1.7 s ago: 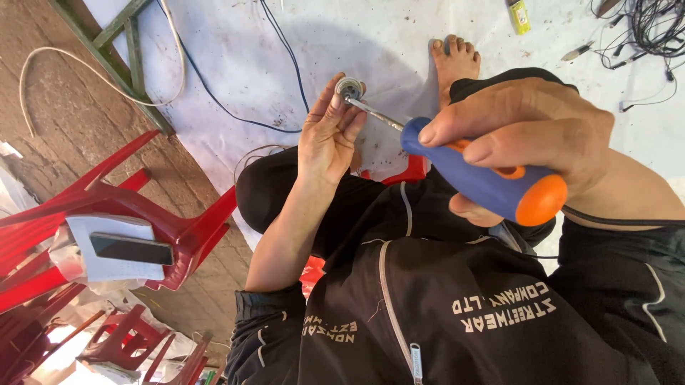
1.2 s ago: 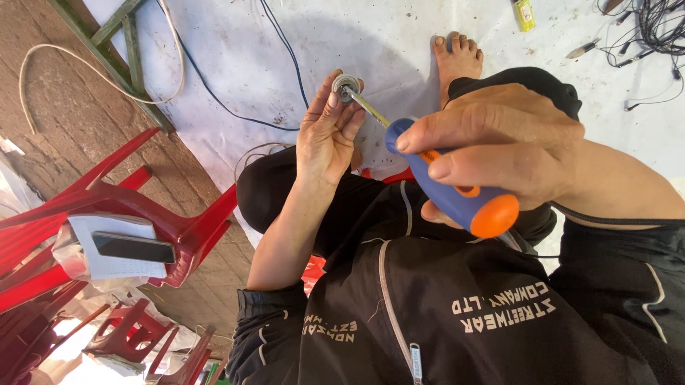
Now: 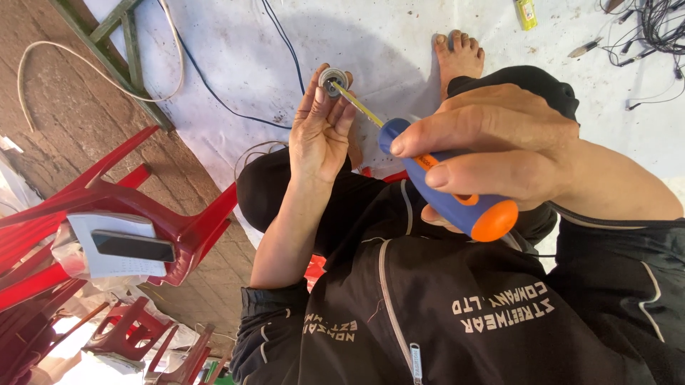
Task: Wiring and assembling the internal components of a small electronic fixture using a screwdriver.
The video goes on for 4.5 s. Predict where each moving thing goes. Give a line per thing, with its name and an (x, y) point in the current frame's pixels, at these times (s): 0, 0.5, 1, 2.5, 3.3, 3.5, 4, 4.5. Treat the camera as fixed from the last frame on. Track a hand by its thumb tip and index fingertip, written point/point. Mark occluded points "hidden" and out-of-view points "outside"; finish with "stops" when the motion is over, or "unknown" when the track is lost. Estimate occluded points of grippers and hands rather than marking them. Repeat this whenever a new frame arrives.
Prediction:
blue and orange screwdriver: (428, 169) (441, 167) (461, 168) (413, 176) (426, 178) (427, 177) (422, 176) (419, 174)
right hand: (415, 206)/(439, 177) (423, 207)/(459, 172) (450, 210)/(488, 172) (402, 215)/(423, 190) (414, 223)/(443, 189) (413, 219)/(444, 187) (409, 220)/(437, 186) (404, 220)/(435, 184)

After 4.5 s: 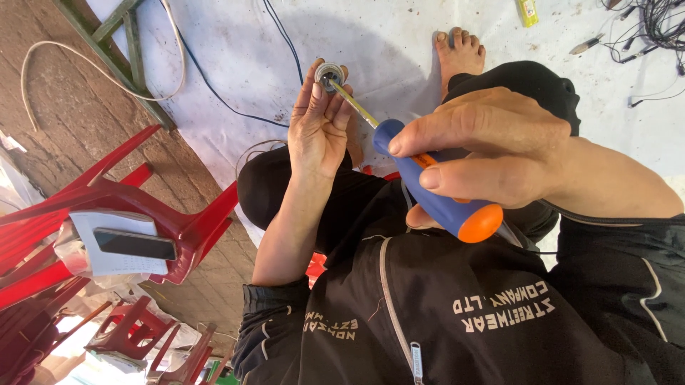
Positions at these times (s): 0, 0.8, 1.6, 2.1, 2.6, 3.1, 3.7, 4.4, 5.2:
small round white lamp socket: (330, 77) (329, 76) (329, 76) (328, 77) (328, 76) (327, 75) (326, 73) (349, 65) (348, 84)
blue and orange screwdriver: (417, 171) (427, 174) (425, 174) (421, 172) (415, 171) (422, 170) (434, 172) (576, 204) (494, 247)
left hand: (314, 90)/(317, 62) (313, 91)/(316, 62) (313, 91)/(316, 62) (312, 91)/(316, 63) (311, 91)/(316, 63) (312, 92)/(313, 63) (311, 90)/(313, 60) (330, 83)/(333, 41) (333, 98)/(336, 58)
right hand: (403, 218)/(433, 180) (417, 220)/(451, 190) (410, 218)/(445, 186) (408, 217)/(440, 182) (400, 213)/(432, 183) (408, 216)/(440, 181) (416, 217)/(454, 180) (600, 287)/outside (480, 275)/(557, 299)

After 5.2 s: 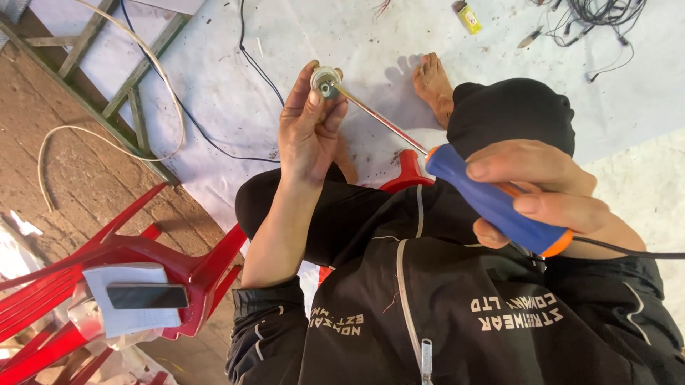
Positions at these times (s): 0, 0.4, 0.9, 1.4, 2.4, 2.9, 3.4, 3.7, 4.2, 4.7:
blue and orange screwdriver: (466, 182) (436, 177) (437, 178) (437, 180) (436, 177) (433, 178) (423, 180) stops
right hand: (464, 220)/(526, 206) (436, 219)/(472, 201) (437, 221)/(474, 204) (439, 229)/(476, 210) (441, 230)/(474, 207) (436, 229)/(471, 210) (425, 230)/(455, 211) (424, 229)/(454, 212) (432, 235)/(463, 214) (427, 234)/(457, 214)

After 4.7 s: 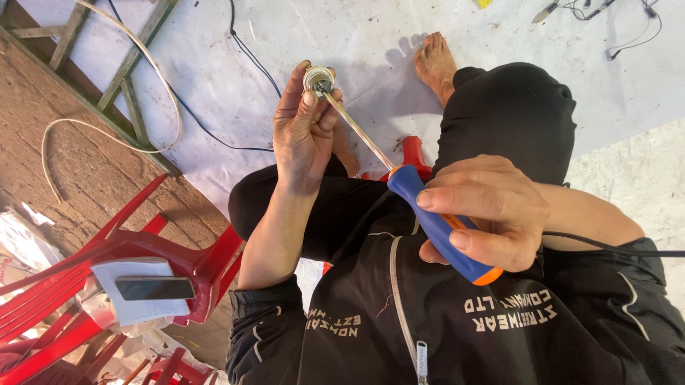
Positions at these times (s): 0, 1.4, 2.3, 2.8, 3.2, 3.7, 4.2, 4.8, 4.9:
small round white lamp socket: (319, 81) (315, 80) (314, 78) (317, 78) (317, 77) (314, 78) (312, 72) stops
blue and orange screwdriver: (421, 200) (421, 196) (416, 188) (417, 189) (423, 191) (411, 190) (388, 163) (382, 162) (382, 163)
left hand: (307, 96)/(304, 65) (301, 94)/(303, 63) (298, 92)/(304, 63) (303, 92)/(307, 65) (301, 90)/(305, 63) (299, 91)/(303, 64) (297, 84)/(300, 60) stops
right hand: (423, 252)/(453, 239) (427, 248)/(460, 237) (423, 235)/(454, 223) (424, 238)/(453, 225) (430, 241)/(463, 228) (414, 236)/(440, 230) (376, 195)/(410, 175) (372, 194)/(404, 178) (372, 197)/(405, 181)

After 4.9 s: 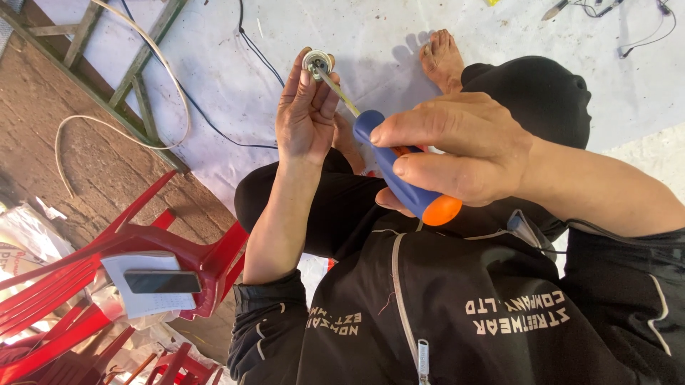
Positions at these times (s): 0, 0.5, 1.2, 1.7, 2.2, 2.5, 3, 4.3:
blue and orange screwdriver: (387, 153) (393, 156) (397, 162) (390, 179) (414, 165) (406, 153) (394, 148) (402, 154)
right hand: (377, 188)/(411, 170) (385, 196)/(417, 174) (393, 203)/(425, 183) (389, 209)/(410, 212) (410, 211)/(449, 191) (402, 196)/(433, 174) (385, 189)/(421, 166) (395, 194)/(431, 177)

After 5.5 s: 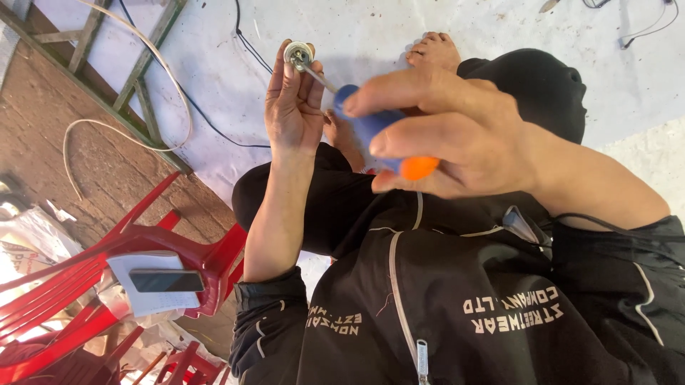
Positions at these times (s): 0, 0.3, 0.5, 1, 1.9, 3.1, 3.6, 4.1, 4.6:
small round white lamp socket: (299, 56) (297, 55) (295, 53) (280, 58) (280, 60) (256, 104) (284, 129) (282, 140) (261, 84)
blue and orange screwdriver: (367, 121) (371, 143) (360, 162) (351, 188) (354, 192) (411, 66) (402, 63) stops
left hand: (287, 72)/(287, 44) (288, 72)/(283, 43) (287, 71)/(280, 42) (275, 78)/(263, 44) (274, 80)/(260, 47) (284, 108)/(236, 109) (305, 126)/(266, 136) (294, 137)/(267, 135) (244, 102)/(248, 60)
right hand: (368, 179)/(382, 145) (382, 187)/(398, 185) (394, 213)/(388, 213) (380, 243)/(375, 254) (370, 238)/(377, 256) (416, 101)/(405, 57) (403, 87)/(387, 60) (395, 85)/(397, 63) (409, 82)/(396, 63)

